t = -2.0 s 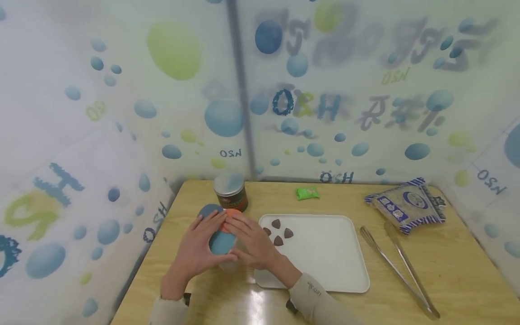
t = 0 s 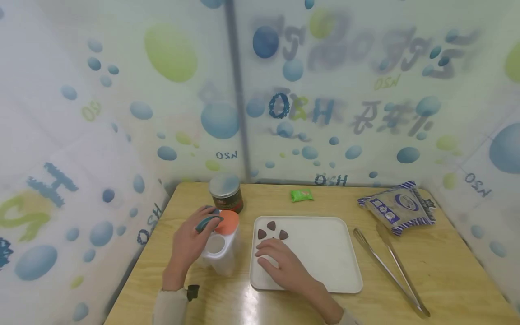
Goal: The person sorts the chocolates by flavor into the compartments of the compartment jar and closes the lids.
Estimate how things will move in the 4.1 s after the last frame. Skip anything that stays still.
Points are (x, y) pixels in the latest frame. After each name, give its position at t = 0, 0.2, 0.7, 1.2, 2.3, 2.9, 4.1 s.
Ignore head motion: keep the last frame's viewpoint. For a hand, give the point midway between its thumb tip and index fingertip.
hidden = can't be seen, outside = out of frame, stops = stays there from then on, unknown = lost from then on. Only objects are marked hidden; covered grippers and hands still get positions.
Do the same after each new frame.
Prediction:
metal tongs: (396, 270) (396, 270) (396, 270) (396, 265) (388, 253) (334, 250) (294, 255)
right hand: (254, 258) (279, 255) (358, 251) (386, 262) (382, 273) (334, 260) (296, 262)

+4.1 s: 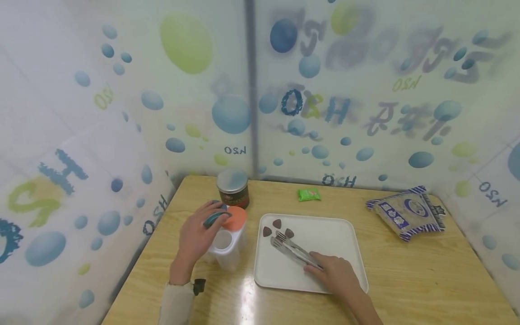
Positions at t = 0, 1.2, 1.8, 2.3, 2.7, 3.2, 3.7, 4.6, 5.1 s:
metal tongs: (302, 255) (258, 250) (259, 252) (278, 251) (299, 251) (313, 250) (307, 254) (302, 248) (275, 246)
brown triangular chocolate: (279, 240) (227, 236) hidden hidden hidden hidden hidden hidden hidden
brown triangular chocolate: (289, 233) (289, 233) (289, 233) (289, 233) (289, 233) (289, 233) (290, 234) (282, 227) (248, 224)
right hand: (302, 262) (262, 260) (262, 260) (281, 260) (300, 261) (312, 257) (307, 259) (302, 254) (275, 252)

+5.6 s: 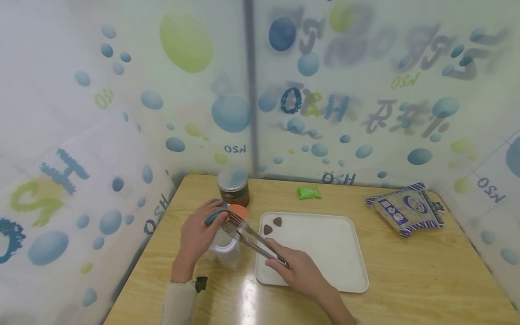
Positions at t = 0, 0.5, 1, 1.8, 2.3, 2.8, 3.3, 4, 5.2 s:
metal tongs: (259, 245) (257, 244) (257, 251) (274, 245) (288, 244) (290, 249) (289, 250) (291, 245) (289, 243)
brown triangular chocolate: (232, 223) (230, 222) (225, 233) hidden hidden hidden hidden hidden hidden
right hand: (262, 251) (261, 250) (259, 257) (273, 251) (288, 249) (291, 254) (290, 256) (292, 251) (289, 247)

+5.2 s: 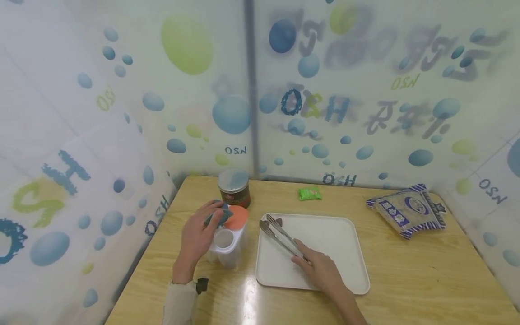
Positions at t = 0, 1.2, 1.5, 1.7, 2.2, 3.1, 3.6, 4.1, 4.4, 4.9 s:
metal tongs: (289, 244) (256, 253) (253, 252) (253, 252) (264, 252) (292, 243) (297, 241) (298, 243) (299, 241) (292, 237)
brown triangular chocolate: (267, 224) (226, 234) hidden hidden hidden hidden hidden hidden hidden hidden
right hand: (289, 249) (260, 260) (259, 261) (259, 262) (268, 260) (293, 247) (297, 244) (297, 245) (297, 246) (292, 242)

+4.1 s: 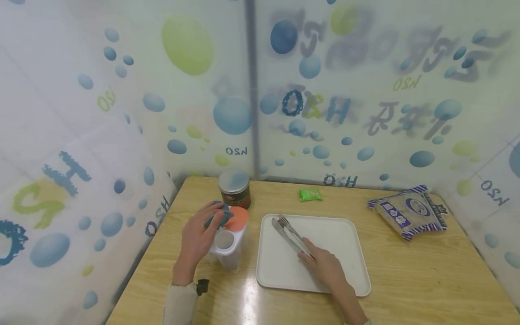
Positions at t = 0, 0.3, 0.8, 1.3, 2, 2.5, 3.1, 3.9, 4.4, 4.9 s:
metal tongs: (299, 244) (299, 242) (293, 239) (292, 246) (299, 256) (295, 248) (284, 247) (258, 252) (258, 251) (269, 257)
brown triangular chocolate: (282, 223) (282, 222) (272, 217) (275, 239) (276, 238) (273, 230) (261, 224) (228, 232) hidden hidden
right hand: (297, 246) (298, 247) (293, 244) (293, 251) (297, 261) (296, 255) (286, 256) (263, 260) (263, 261) (271, 265)

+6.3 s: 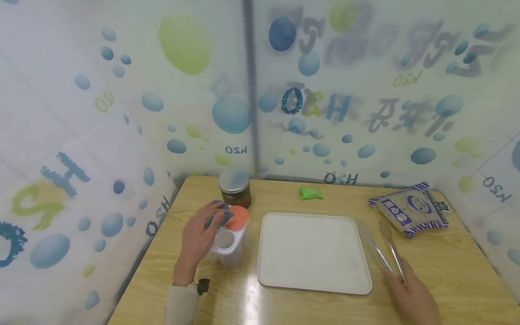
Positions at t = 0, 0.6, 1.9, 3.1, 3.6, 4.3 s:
metal tongs: (390, 258) (399, 263) (400, 270) stops
blue flip lid of the compartment jar: (219, 218) (219, 218) (224, 239) (224, 240) (224, 241) hidden
right hand: (389, 262) (397, 270) (330, 249) (223, 222) (226, 227) unknown

